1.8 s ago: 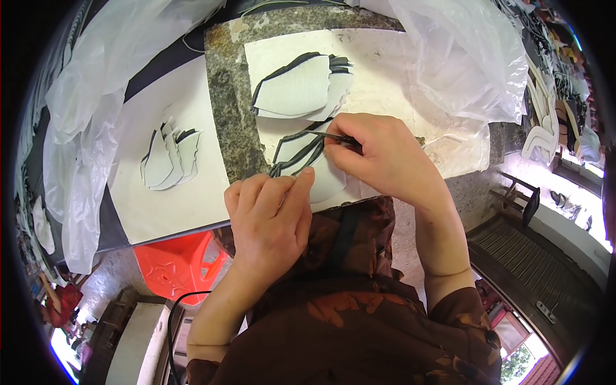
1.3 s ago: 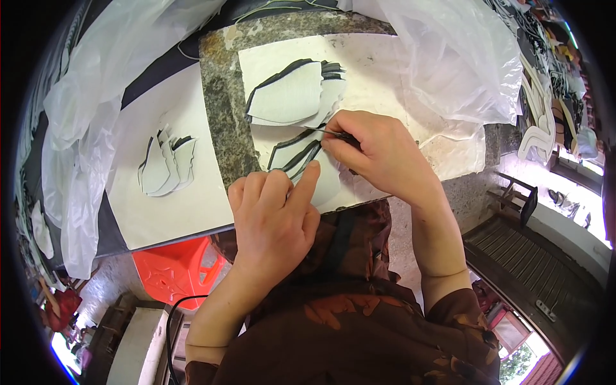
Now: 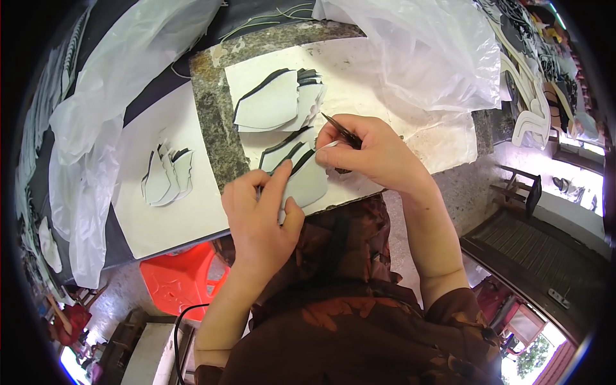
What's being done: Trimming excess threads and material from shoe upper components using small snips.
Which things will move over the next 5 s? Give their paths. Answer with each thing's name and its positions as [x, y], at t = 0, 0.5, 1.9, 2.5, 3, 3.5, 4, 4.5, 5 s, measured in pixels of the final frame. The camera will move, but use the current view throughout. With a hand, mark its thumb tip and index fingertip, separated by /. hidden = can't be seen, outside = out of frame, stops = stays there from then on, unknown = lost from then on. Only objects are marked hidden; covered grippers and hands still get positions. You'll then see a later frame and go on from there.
small black thread snips: [345, 133] [351, 141] [310, 156] [304, 158] [302, 160] [335, 145] [347, 135] [325, 139] hidden
pale shoe upper piece with black edge: [304, 183] [305, 193] [282, 208] [283, 209] [281, 211] [296, 205] [294, 196] [267, 198] [153, 182]
long thin white tape: [424, 125] [422, 133] [419, 126] [416, 124] [415, 125] [413, 126] [412, 127] [405, 131] [394, 147]
left hand: [282, 202]/[286, 164] [307, 186]/[297, 181] [279, 185]/[292, 160] [285, 188]/[292, 158] [283, 189]/[292, 163] [293, 184]/[291, 138] [273, 192]/[276, 183] [214, 179]/[246, 184] [140, 190]/[134, 180]
right hand: [324, 157]/[327, 155] [327, 164]/[332, 161] [316, 165]/[308, 149] [311, 162]/[310, 167] [308, 167]/[302, 164] [307, 168]/[305, 164] [309, 158]/[315, 161] [290, 161]/[296, 162] [299, 203]/[287, 198]

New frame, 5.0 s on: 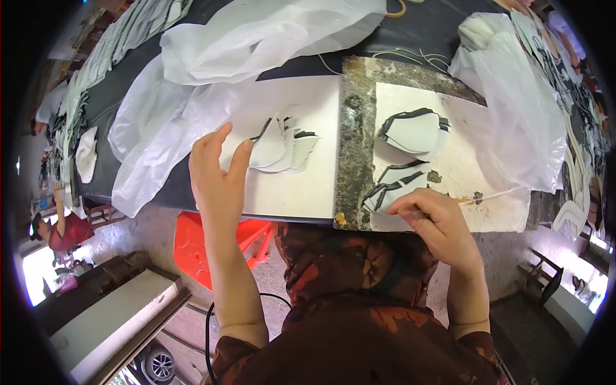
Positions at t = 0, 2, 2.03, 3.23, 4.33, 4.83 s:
small black thread snips: hidden [405, 184] [406, 184] [410, 186] [417, 174] [421, 171]
long thin white tape: [487, 197] [485, 203] [485, 204] [493, 203] [503, 198] [502, 198]
left hand: [250, 147]/[243, 136] [374, 221]/[384, 206] [374, 221]/[384, 206] [381, 213]/[384, 198] [382, 211]/[395, 191] [379, 214]/[398, 190]
right hand: [405, 216]/[396, 210] [395, 193]/[399, 192] [395, 192]/[400, 191] [406, 190]/[411, 184] [414, 180]/[419, 171] [415, 176]/[422, 171]

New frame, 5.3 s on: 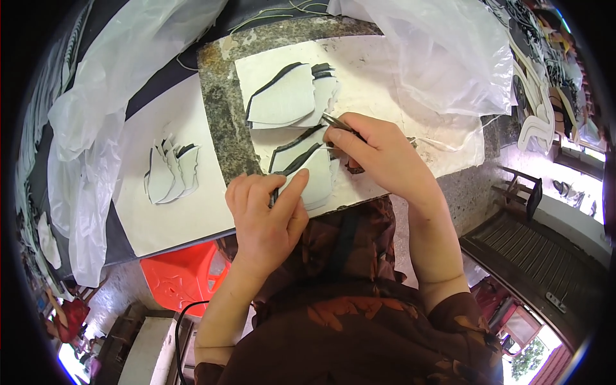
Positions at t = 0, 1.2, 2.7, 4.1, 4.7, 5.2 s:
small black thread snips: [343, 127] [359, 167] [341, 159] [317, 166] [310, 167] [343, 147]
pale shoe upper piece with black edge: [310, 178] [310, 197] [282, 203] [291, 205] [290, 208] [295, 203]
long thin white tape: [445, 145] [439, 143] [436, 134] [433, 136] [429, 134] [435, 135]
left hand: [293, 203]/[303, 175] [309, 168]/[305, 169] [288, 174]/[299, 162] [289, 177]/[296, 158] [290, 179]/[295, 160] [297, 175]/[299, 155]
right hand: [333, 140]/[336, 139] [336, 175]/[333, 164] [340, 192]/[328, 180] [320, 173]/[309, 175] [312, 173]/[306, 171] [321, 150]/[308, 151]

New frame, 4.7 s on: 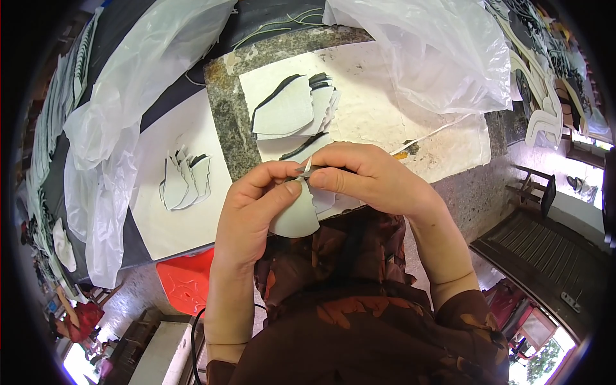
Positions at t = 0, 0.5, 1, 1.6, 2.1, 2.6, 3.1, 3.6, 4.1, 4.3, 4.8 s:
small black thread snips: [312, 173] [341, 153] [359, 154] [359, 166] [420, 142] [381, 140] [356, 155] [346, 211] [334, 262] [343, 254] [380, 193]
pale shoe upper piece with black edge: [295, 212] [299, 208] [310, 201] [318, 203] [336, 177] [324, 195] [289, 200] [171, 185] stops
pale shoe upper piece with black edge: hidden hidden hidden hidden [308, 210] [308, 210] [308, 210] [308, 210] [308, 210] [308, 210] [314, 199]
long thin white tape: [425, 136] [430, 136] [427, 133] [419, 133] [454, 124] [437, 139] [426, 140] [419, 145] [434, 151] [439, 147] [433, 147]
left hand: [294, 185]/[298, 167] [299, 181]/[302, 162] [293, 172]/[306, 176] [309, 163]/[313, 182] [282, 163]/[287, 161] [304, 191]/[298, 189] [262, 206]/[260, 206] [164, 197]/[152, 183] [308, 217]/[314, 204] [307, 227]/[309, 222] [314, 226]/[306, 180]
right hand: [313, 179]/[309, 177] [320, 156]/[310, 158] [319, 176]/[317, 164] [321, 179]/[324, 172] [379, 149]/[376, 138] [347, 151]/[341, 148] [324, 174]/[318, 163] [325, 199]/[313, 190] [332, 251]/[310, 244] [336, 255]/[313, 247] [350, 201]/[351, 201]

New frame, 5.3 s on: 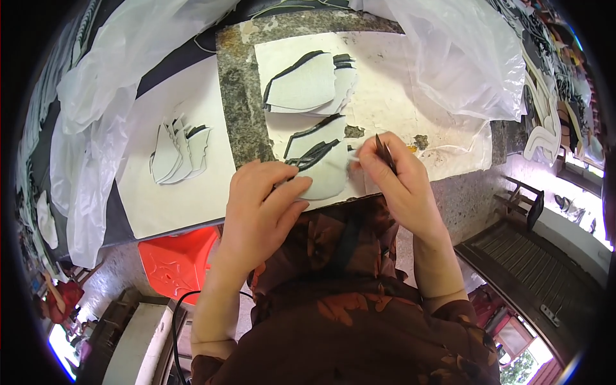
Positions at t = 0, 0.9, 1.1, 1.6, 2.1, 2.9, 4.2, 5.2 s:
small black thread snips: [385, 155] [338, 176] [332, 168] [333, 164] [330, 165] [334, 164] [349, 149] [353, 139]
long thin white tape: [446, 147] [438, 142] [436, 142] [436, 141] [435, 141] [425, 129] [434, 122] [443, 125]
left hand: [299, 207]/[305, 180] [299, 206]/[307, 192] [303, 206]/[307, 192] [301, 207]/[307, 191] [300, 207]/[306, 192] [299, 201]/[309, 181] [309, 209]/[325, 174] [305, 201]/[333, 164]
right hand: [364, 156]/[363, 158] [323, 184]/[325, 181] [322, 175]/[326, 172] [325, 169]/[328, 165] [323, 171]/[327, 165] [338, 171]/[342, 162] [353, 156]/[354, 144] [350, 147]/[358, 138]

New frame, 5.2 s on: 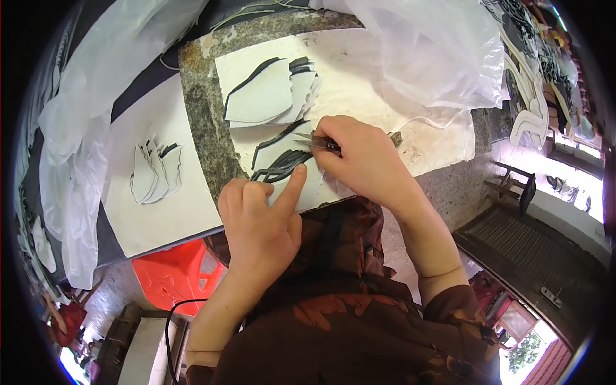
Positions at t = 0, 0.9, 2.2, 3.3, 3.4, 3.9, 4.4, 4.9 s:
small black thread snips: [322, 142] [340, 156] [328, 160] [347, 183] [332, 206] [322, 238] [323, 195] [299, 177]
pale shoe upper piece with black edge: [313, 186] [298, 191] [301, 210] [165, 195] [155, 178] [146, 176] stops
long thin white tape: [416, 119] [416, 130] [428, 126] [420, 133] [414, 136] [422, 142] [405, 139] [400, 136]
left hand: [279, 210]/[302, 170] [291, 202]/[287, 177] [308, 180]/[315, 160] [154, 173]/[148, 150] [138, 165]/[122, 140] [294, 214]/[291, 211] [275, 213]/[275, 197] [276, 212]/[278, 196]
right hand: [319, 151]/[327, 140] [329, 174]/[328, 158] [337, 165]/[322, 156] [334, 196]/[318, 182] [330, 207]/[312, 198] [329, 233]/[315, 224] [298, 203]/[299, 196] [290, 182]/[299, 178]

